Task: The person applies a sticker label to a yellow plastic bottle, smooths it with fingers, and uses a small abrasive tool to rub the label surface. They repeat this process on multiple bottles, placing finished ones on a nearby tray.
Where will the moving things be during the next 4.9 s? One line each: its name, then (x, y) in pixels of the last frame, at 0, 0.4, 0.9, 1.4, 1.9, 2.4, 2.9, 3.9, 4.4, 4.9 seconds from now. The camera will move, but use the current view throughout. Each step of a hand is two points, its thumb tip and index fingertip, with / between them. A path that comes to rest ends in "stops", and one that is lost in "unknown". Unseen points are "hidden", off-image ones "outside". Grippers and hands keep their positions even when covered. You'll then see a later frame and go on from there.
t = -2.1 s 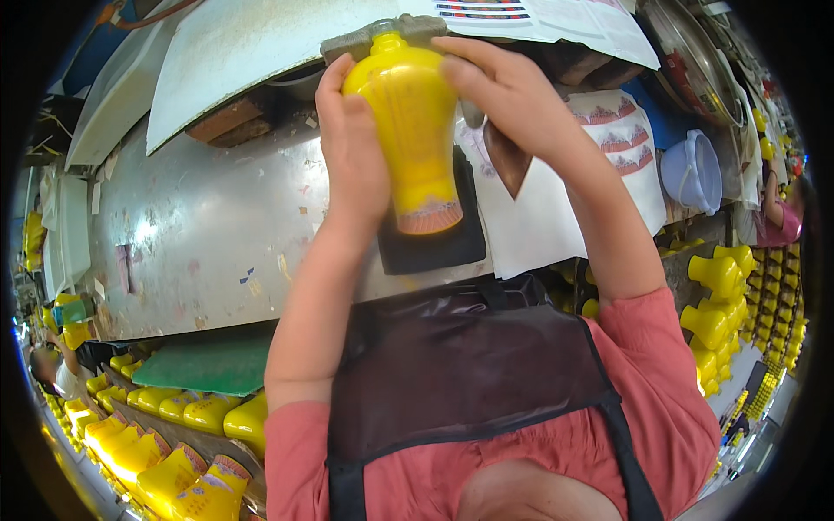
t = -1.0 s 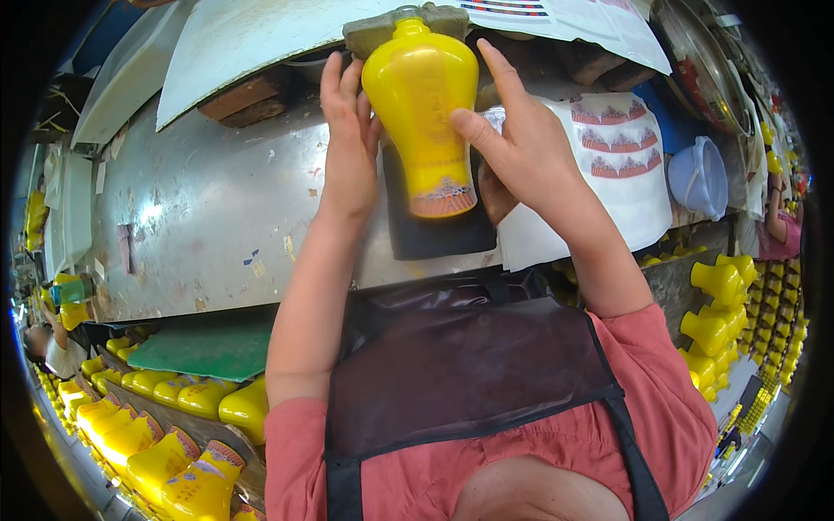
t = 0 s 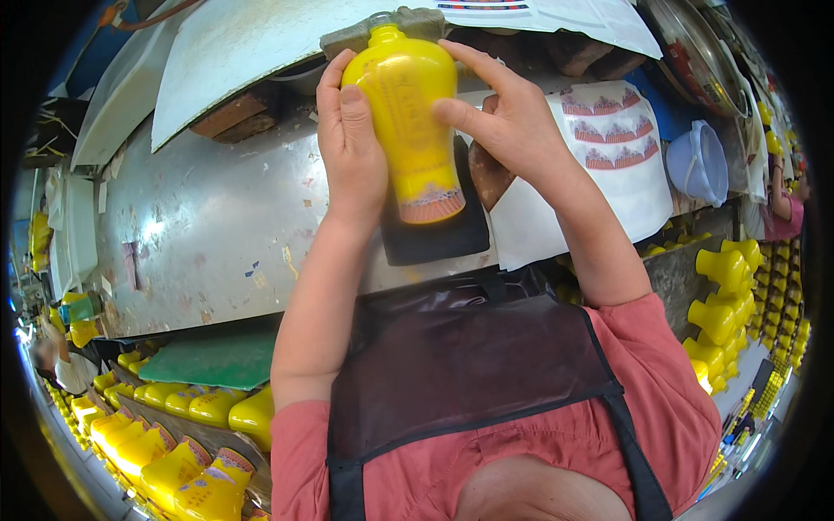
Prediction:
brown flat scraper: (490, 176) (511, 168) (510, 169) (494, 175) (497, 166) (487, 134) (482, 137) (485, 149) (475, 148) (488, 173)
translucent decal with printed characters: (412, 107) (391, 112) (382, 117) (360, 129) (376, 133) (409, 102) (422, 112) (423, 116) (421, 114) (422, 122)
left hand: (347, 87)/(352, 57) (336, 88)/(356, 59) (325, 88)/(358, 62) (336, 77)/(383, 57) (327, 81)/(377, 61) (410, 116)/(351, 61) (407, 121)/(362, 64) (411, 119)/(355, 61) (405, 104)/(377, 61) (367, 103)/(356, 65)
right hand: (441, 107)/(446, 41) (468, 83)/(447, 48) (477, 84)/(454, 60) (457, 84)/(428, 63) (458, 80)/(440, 62) (435, 58)/(430, 49) (430, 62)/(424, 49) (425, 73)/(427, 50) (427, 71)/(428, 62) (441, 103)/(431, 93)

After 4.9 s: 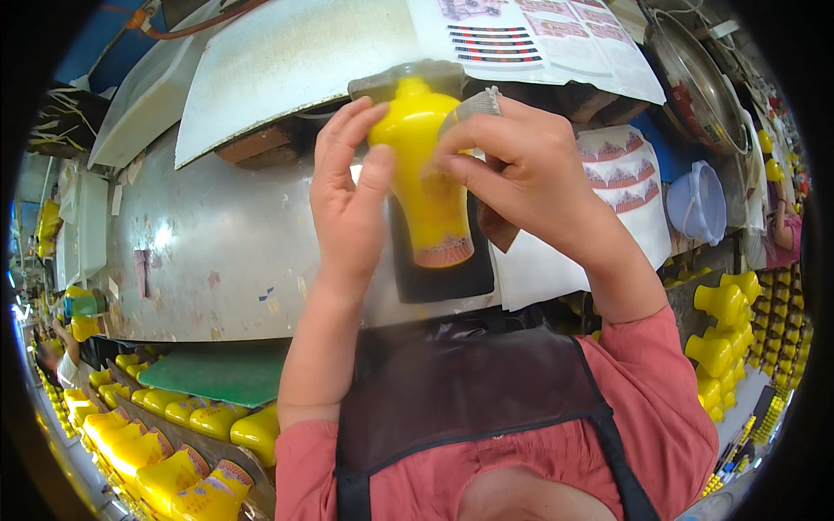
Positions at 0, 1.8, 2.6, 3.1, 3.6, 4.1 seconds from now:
brown flat scraper: (496, 225) hidden (496, 172) (487, 166) (496, 165) (495, 204)
translucent decal with printed characters: (440, 176) hidden (438, 160) stops
left hand: (391, 153)/(382, 114) (414, 201)/(360, 146) (436, 191)/(366, 139) (438, 167)/(350, 112) (370, 124)/(365, 95) (441, 177)/(399, 104)

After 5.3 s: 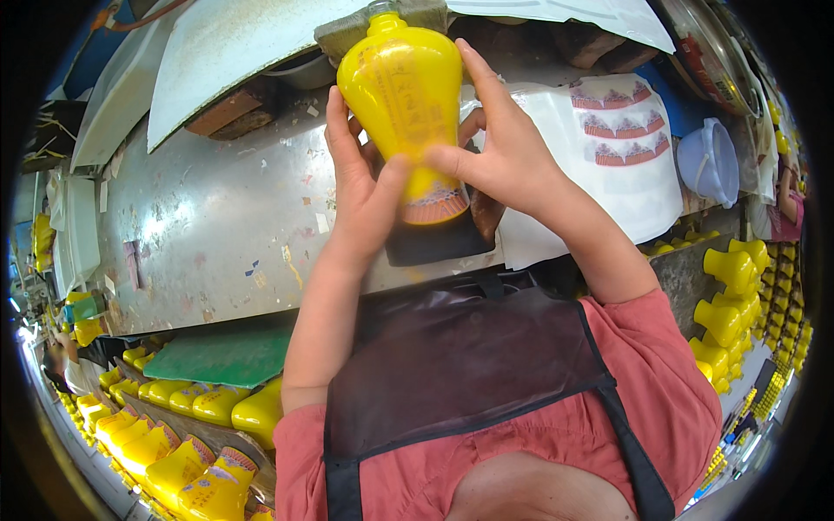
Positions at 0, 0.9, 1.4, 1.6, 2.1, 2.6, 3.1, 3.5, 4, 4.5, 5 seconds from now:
brown flat scraper: (486, 212) (493, 209) (523, 191) (505, 204) (498, 198) (492, 203) (492, 203) (492, 204) (440, 55) (463, 118) (472, 59)
left hand: (406, 155)/(330, 85) (404, 145)/(333, 87) (350, 137)/(334, 94) (362, 137)/(337, 92) (382, 132)/(331, 73) (418, 129)/(388, 61) (417, 129)/(391, 61) (416, 131)/(391, 62) (404, 127)/(360, 57) (386, 113)/(333, 60) (392, 129)/(333, 75)
right hand: (442, 144)/(460, 41) (446, 138)/(460, 55) (483, 97)/(465, 72) (450, 123)/(458, 65) (438, 120)/(459, 53) (432, 127)/(455, 53) (432, 129)/(455, 52) (439, 120)/(456, 56) (460, 77)/(441, 51) (471, 119)/(469, 82) (482, 44)/(470, 22)

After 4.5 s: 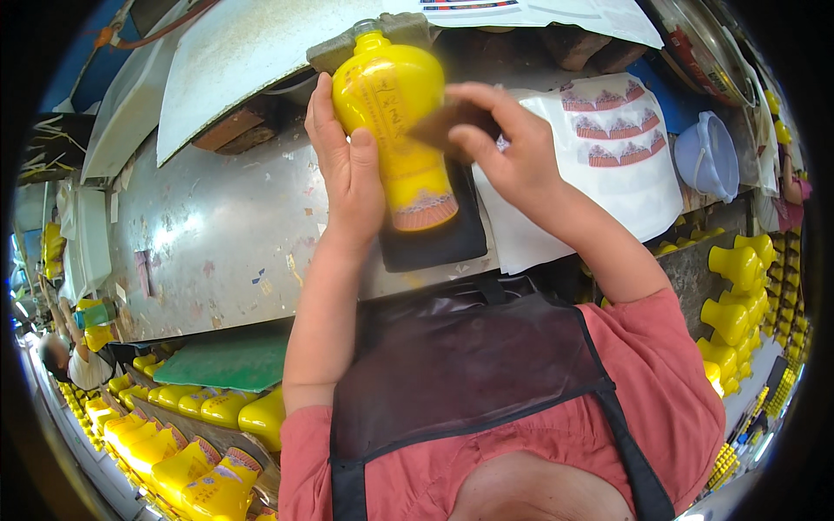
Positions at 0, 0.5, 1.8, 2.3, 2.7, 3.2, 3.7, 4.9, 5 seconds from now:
brown flat scraper: (450, 128) (453, 71) (461, 163) (480, 98) (392, 99) (482, 219) (481, 214) (394, 214) (392, 188)
translucent decal with printed characters: (392, 115) (399, 110) (403, 116) (399, 115) (396, 114) (410, 110) (412, 110) (422, 114) (420, 112)
left hand: (376, 127)/(326, 78) (384, 141)/(328, 92) (356, 74)/(365, 61) (388, 111)/(366, 65) (315, 116)/(338, 79) (387, 153)/(335, 113) (399, 152)/(357, 100) (317, 133)/(339, 90) (306, 134)/(340, 89)
right hand: (457, 128)/(452, 93) (461, 56)/(448, 35) (411, 114)/(388, 60) (432, 44)/(420, 24) (431, 125)/(404, 112) (435, 150)/(447, 85) (431, 156)/(442, 79) (437, 221)/(398, 219) (441, 226)/(399, 215)

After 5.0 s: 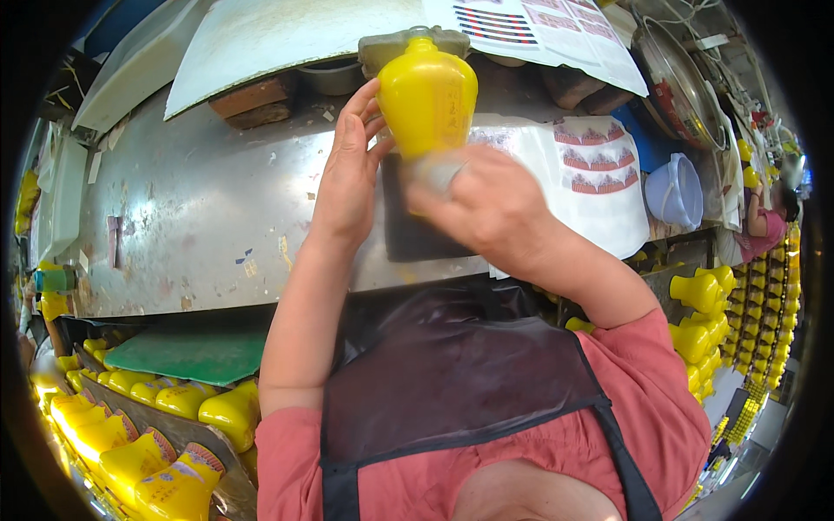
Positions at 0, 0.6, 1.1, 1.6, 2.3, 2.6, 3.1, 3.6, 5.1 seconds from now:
brown flat scraper: (414, 176) (456, 115) (444, 189) (447, 52) (412, 50) (430, 32) (448, 38) (417, 125) (480, 97)
translucent decal with printed characters: (450, 115) (432, 111) (387, 101) (415, 110) (440, 122) (439, 120) (438, 120) (424, 116) (413, 114)
left hand: (348, 109)/(378, 82) (387, 80)/(377, 73) (418, 106)/(385, 77) (431, 121)/(371, 77) (442, 93)/(388, 63) (408, 69)/(395, 66) (399, 70)/(399, 62) (374, 62)/(388, 53) (377, 79)/(384, 60)
right hand: (452, 219)/(419, 200) (478, 141)/(458, 120) (474, 180)/(468, 172) (463, 65)/(458, 31) (419, 35)/(411, 26) (435, 25)/(425, 4) (457, 32)/(450, 12) (460, 135)/(435, 118) (471, 112)/(487, 85)

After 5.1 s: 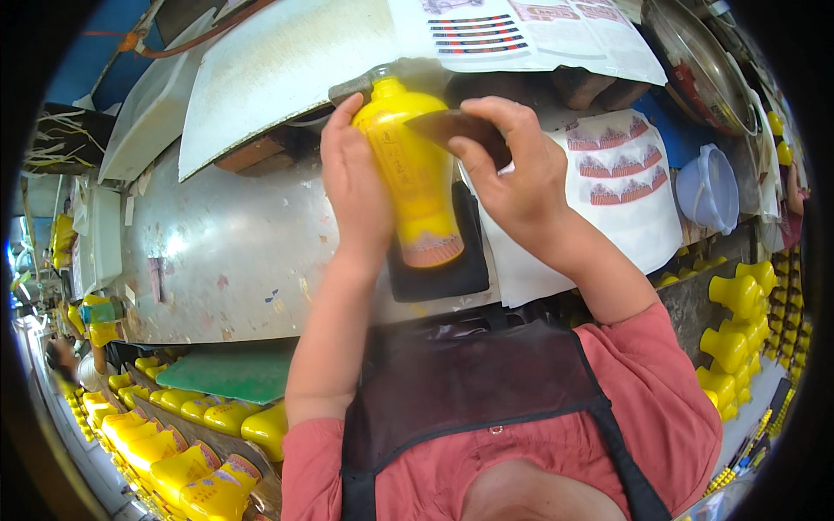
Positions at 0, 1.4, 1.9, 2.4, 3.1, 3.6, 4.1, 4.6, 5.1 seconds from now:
brown flat scraper: (459, 133) (448, 163) (422, 238) (444, 183) (449, 196) (416, 85) (460, 62) (550, 172) (519, 149)
translucent decal with printed characters: (399, 156) (407, 156) (431, 145) (446, 144) (446, 147) (433, 153) (425, 154) (403, 153) (403, 156)
left hand: (353, 130)/(361, 102) (450, 246)/(413, 177) (446, 242)/(380, 169) (451, 240)/(365, 178) (357, 140)/(368, 115) (417, 155)/(345, 118) (381, 106)/(379, 99) (350, 127)/(362, 105) (348, 158)/(348, 125)
right hand: (453, 150)/(462, 120) (473, 180)/(471, 171) (446, 227)/(446, 220) (472, 204)/(465, 198) (471, 194)/(460, 175) (409, 66)/(397, 49) (459, 42)/(452, 38) (535, 110)/(533, 104) (517, 88)/(504, 64)

